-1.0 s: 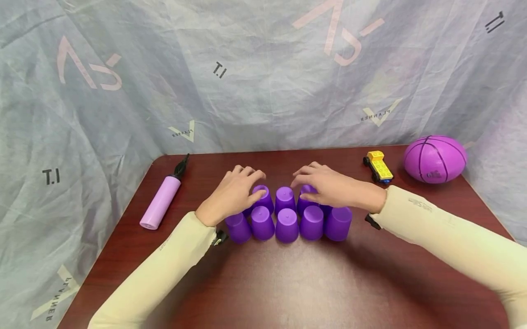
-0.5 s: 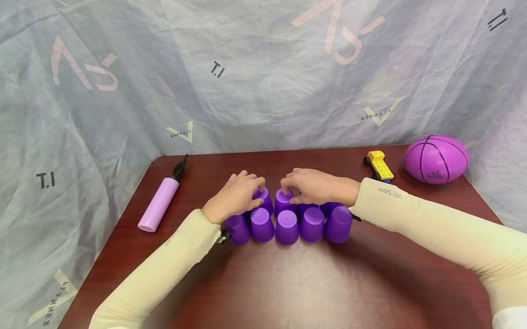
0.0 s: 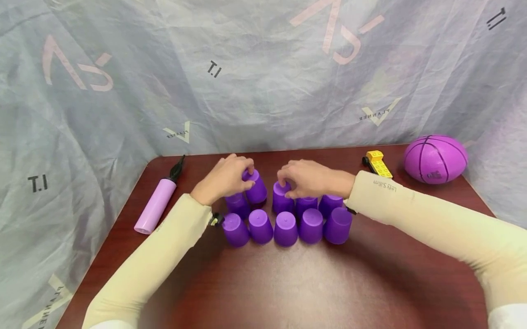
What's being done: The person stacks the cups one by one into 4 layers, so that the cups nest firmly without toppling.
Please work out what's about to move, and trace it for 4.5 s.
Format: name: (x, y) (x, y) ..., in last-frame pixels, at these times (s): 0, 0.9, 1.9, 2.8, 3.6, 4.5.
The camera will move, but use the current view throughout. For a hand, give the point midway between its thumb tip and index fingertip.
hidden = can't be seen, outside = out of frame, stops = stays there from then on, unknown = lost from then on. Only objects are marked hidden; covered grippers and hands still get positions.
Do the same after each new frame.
purple plastic cup: (255, 187) (259, 166) stops
purple plastic cup: (282, 196) (283, 165) stops
purple plastic cup: (237, 205) (237, 205) (237, 205) (237, 195) (243, 166) (244, 166)
purple plastic cup: (306, 203) (306, 203) (306, 203) (306, 182) (303, 163) (303, 163)
left hand: (255, 180) (259, 160) (236, 193) (234, 191) (243, 161) (235, 162)
right hand: (288, 191) (287, 158) (317, 195) (315, 178) (307, 157) (314, 157)

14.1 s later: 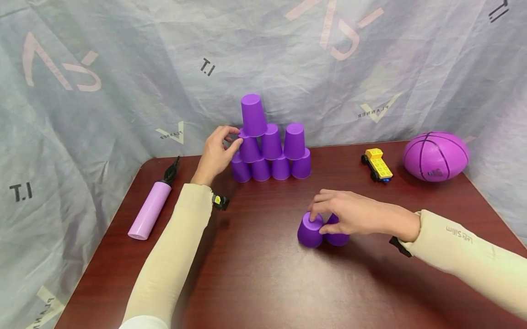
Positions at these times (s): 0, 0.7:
purple plastic cup: (310, 230) (303, 205)
right hand: (319, 229) (314, 202)

